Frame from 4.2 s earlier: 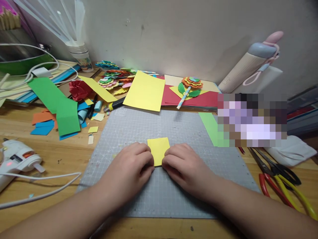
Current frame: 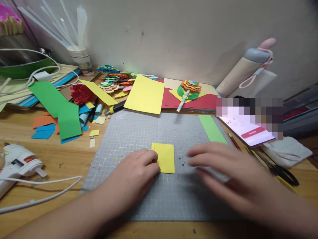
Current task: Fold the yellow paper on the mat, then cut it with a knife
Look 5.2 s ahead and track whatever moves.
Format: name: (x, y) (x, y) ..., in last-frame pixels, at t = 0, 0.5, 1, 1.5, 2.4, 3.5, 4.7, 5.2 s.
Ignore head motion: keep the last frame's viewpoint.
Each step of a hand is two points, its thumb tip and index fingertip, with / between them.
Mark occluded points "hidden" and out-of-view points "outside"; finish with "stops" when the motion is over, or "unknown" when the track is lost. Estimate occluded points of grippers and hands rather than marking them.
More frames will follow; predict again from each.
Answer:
left hand: (158, 170)/(157, 176) (159, 169)/(153, 176) (156, 168)/(154, 175) (155, 166)/(152, 176) (153, 162)/(154, 169) (152, 158)/(152, 163) (151, 161)/(150, 166) (151, 161)/(150, 165)

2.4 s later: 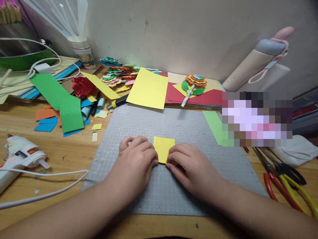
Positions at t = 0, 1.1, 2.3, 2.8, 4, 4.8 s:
left hand: (156, 157)/(157, 164) (155, 154)/(155, 158) (154, 156)/(153, 161) (154, 157)/(153, 160) (155, 154)/(154, 155) (154, 155)/(163, 160)
right hand: (170, 162)/(169, 167) (169, 156)/(172, 161) (170, 157)/(173, 161) (170, 158)/(172, 162) (171, 155)/(177, 161) (172, 156)/(175, 159)

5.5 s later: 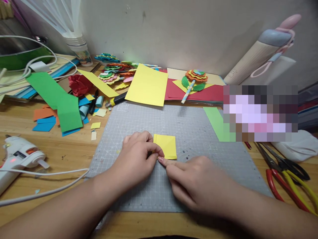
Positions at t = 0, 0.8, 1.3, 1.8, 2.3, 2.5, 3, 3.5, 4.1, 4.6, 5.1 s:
small folded yellow paper: (165, 147) (165, 146) (164, 147) (167, 153) (170, 159) (171, 158) (170, 165) (171, 165) (171, 166) stops
left hand: (156, 152)/(163, 158) (154, 152)/(163, 157) (156, 162)/(160, 153) (158, 154)/(165, 154) (161, 159)/(164, 160) (163, 163)/(167, 170) (167, 168)/(171, 172) (164, 169)/(171, 175) (164, 171)/(172, 178) (163, 176)/(172, 183) (163, 175)/(173, 184)
right hand: (175, 179)/(166, 176) (190, 168)/(192, 175) (169, 161)/(171, 160) (176, 158)/(179, 163) (179, 160)/(180, 161) (180, 168)/(179, 165) (177, 168)/(177, 171) (180, 168)/(177, 172) (182, 170)/(175, 173) (185, 176)/(176, 182) (181, 181)/(176, 180)

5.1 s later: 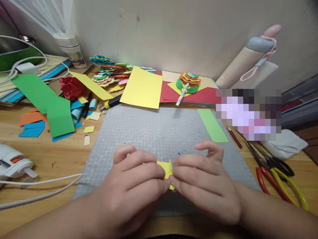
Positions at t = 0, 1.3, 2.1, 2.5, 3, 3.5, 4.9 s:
small folded yellow paper: (166, 172) (155, 169) (169, 201) (170, 207) (169, 212) (170, 195) (179, 196)
left hand: (158, 180)/(169, 189) (157, 153)/(145, 153) (171, 174)/(161, 184) (172, 185)/(159, 197) (169, 189)/(157, 200) (164, 178)/(159, 189) (163, 182)/(149, 195)
right hand: (177, 185)/(172, 185) (167, 157)/(170, 166) (171, 178)/(180, 192) (171, 184)/(183, 200) (171, 188)/(183, 205) (174, 179)/(180, 196) (177, 165)/(181, 176)

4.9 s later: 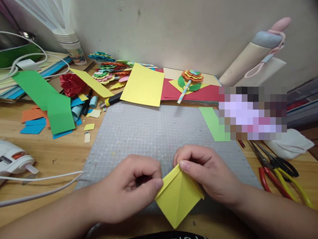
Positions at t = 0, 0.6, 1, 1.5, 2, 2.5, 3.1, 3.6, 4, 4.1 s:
small folded yellow paper: (179, 195) (171, 204) (179, 182) (159, 150) (171, 149) (177, 149) (178, 156) (175, 158) (170, 168) (172, 181)
left hand: (163, 181)/(148, 194) (158, 187)/(150, 194) (151, 181)/(144, 186) (159, 156)/(154, 177) (160, 154)/(156, 174) (158, 154)/(155, 167) (156, 150)/(150, 162) (156, 147)/(149, 160) (156, 148)/(148, 163) (161, 159)/(152, 174)
right hand: (177, 164)/(181, 175) (168, 178)/(173, 190) (181, 161)/(185, 174) (173, 175)/(168, 171) (172, 152)/(172, 157) (172, 157)/(168, 165) (199, 146)/(187, 148) (190, 155)/(182, 156) (192, 182)/(176, 166) (187, 194)/(172, 168)

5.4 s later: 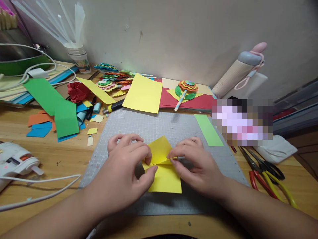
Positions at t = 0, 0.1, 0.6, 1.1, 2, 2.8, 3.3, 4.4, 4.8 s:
small folded yellow paper: (162, 166) (161, 165) (158, 169) (156, 170) stops
left hand: (150, 165)/(148, 166) (147, 163)/(148, 165) (146, 170)/(146, 170) (153, 179)/(153, 155) (157, 185)/(150, 151) (154, 183)/(149, 150) stops
right hand: (174, 159)/(170, 160) (177, 160)/(167, 160) (175, 158)/(177, 163) (166, 172)/(161, 168) (166, 177)/(153, 166) (168, 174)/(156, 164) (165, 178)/(156, 170) (161, 179)/(153, 166) (165, 173)/(154, 166)

